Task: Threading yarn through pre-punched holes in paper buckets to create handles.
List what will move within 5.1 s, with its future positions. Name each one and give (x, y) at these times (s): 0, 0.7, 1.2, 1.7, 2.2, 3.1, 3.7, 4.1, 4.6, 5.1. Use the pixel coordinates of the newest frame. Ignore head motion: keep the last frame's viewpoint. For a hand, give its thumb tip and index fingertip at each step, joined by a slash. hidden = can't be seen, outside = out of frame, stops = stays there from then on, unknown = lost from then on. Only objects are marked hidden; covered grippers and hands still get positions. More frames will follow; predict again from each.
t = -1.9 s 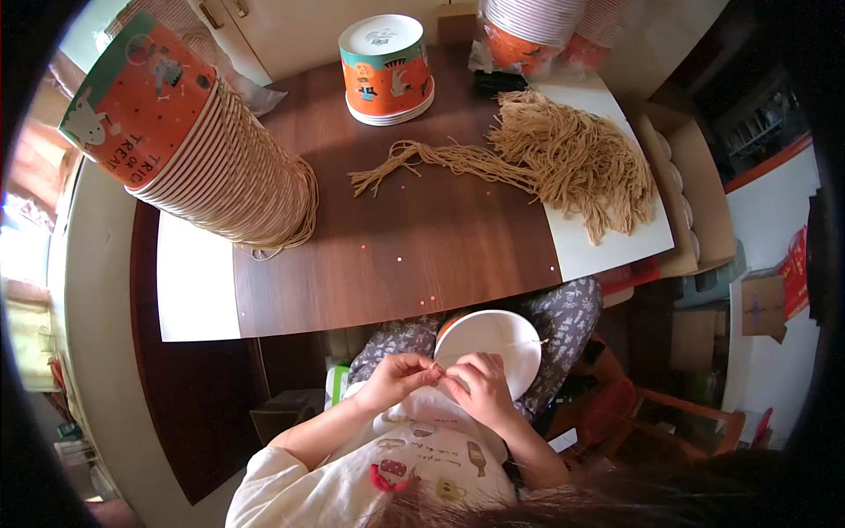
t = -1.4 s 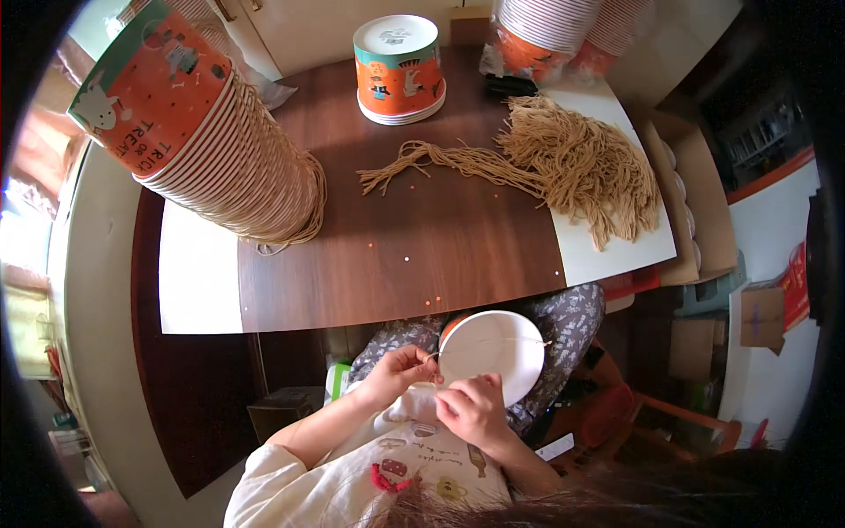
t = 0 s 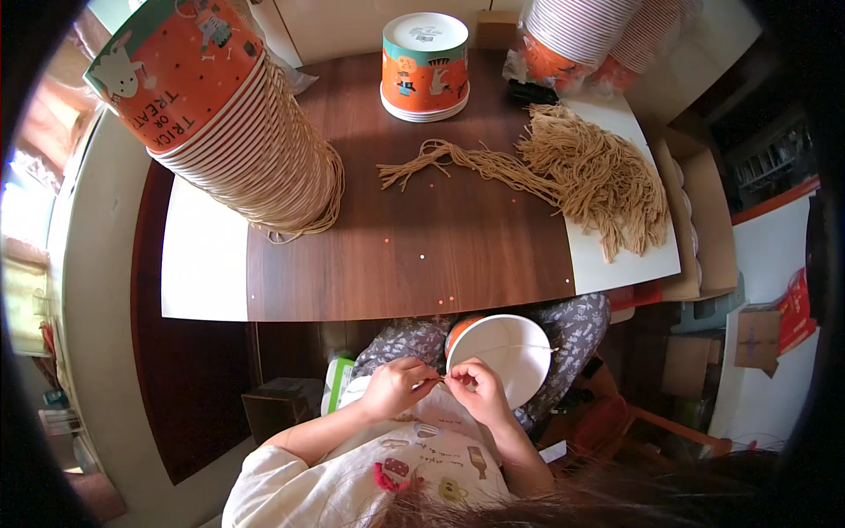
tan yarn strand: (442, 378) (445, 374) (446, 371) (448, 371) (448, 376) (448, 375) (453, 376) (457, 375) (460, 378) (465, 379)
left hand: (432, 383)/(433, 374) (436, 375)/(439, 369) (439, 376)/(439, 370) (438, 380)/(445, 365) (439, 378)/(443, 357) (439, 376)/(442, 360) (446, 383)/(449, 374) (453, 379)/(452, 373) (456, 380)/(455, 376) (460, 384)/(459, 377)
right hand: (447, 379)/(451, 376) (450, 378)/(453, 372) (450, 377)/(452, 370) (453, 377)/(455, 370) (455, 381)/(458, 375) (450, 381)/(454, 375) (460, 374)/(464, 371) (463, 375)/(467, 370) (466, 376)/(471, 372) (472, 376)/(475, 374)

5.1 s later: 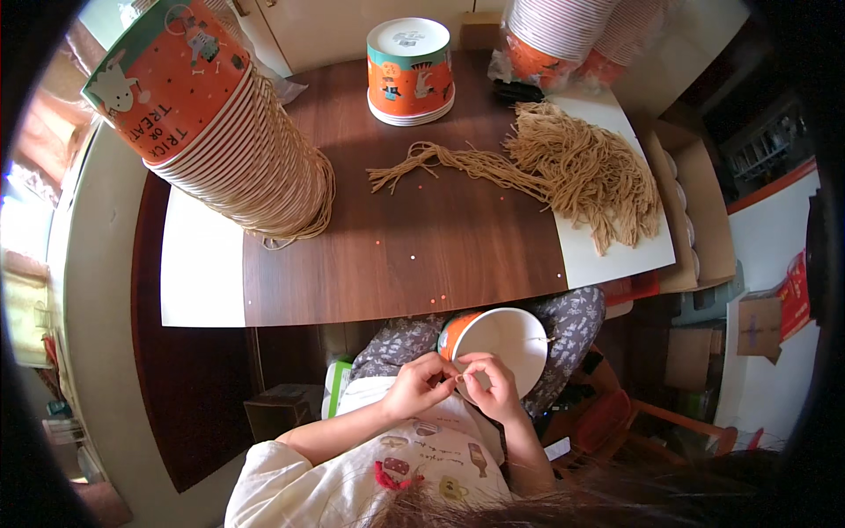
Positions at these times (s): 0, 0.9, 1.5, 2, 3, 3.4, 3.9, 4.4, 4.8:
tan yarn strand: (459, 376) (472, 379) (474, 377) (474, 379) (480, 383) stops
left hand: (455, 382)/(454, 374) (464, 383)/(464, 374) (463, 381)/(468, 373) (465, 385)/(463, 374) (471, 386)/(471, 379) (466, 386)/(468, 380) (468, 385)/(469, 378) (470, 384)/(470, 377) (474, 388)/(474, 378)
right hand: (466, 373)/(470, 371) (477, 379)/(481, 376) (479, 381)/(483, 375) (482, 381)/(485, 376) (485, 385)/(489, 382) (486, 385)/(490, 381) (473, 393)/(484, 380) (483, 384)/(488, 379) (489, 382)/(490, 380)

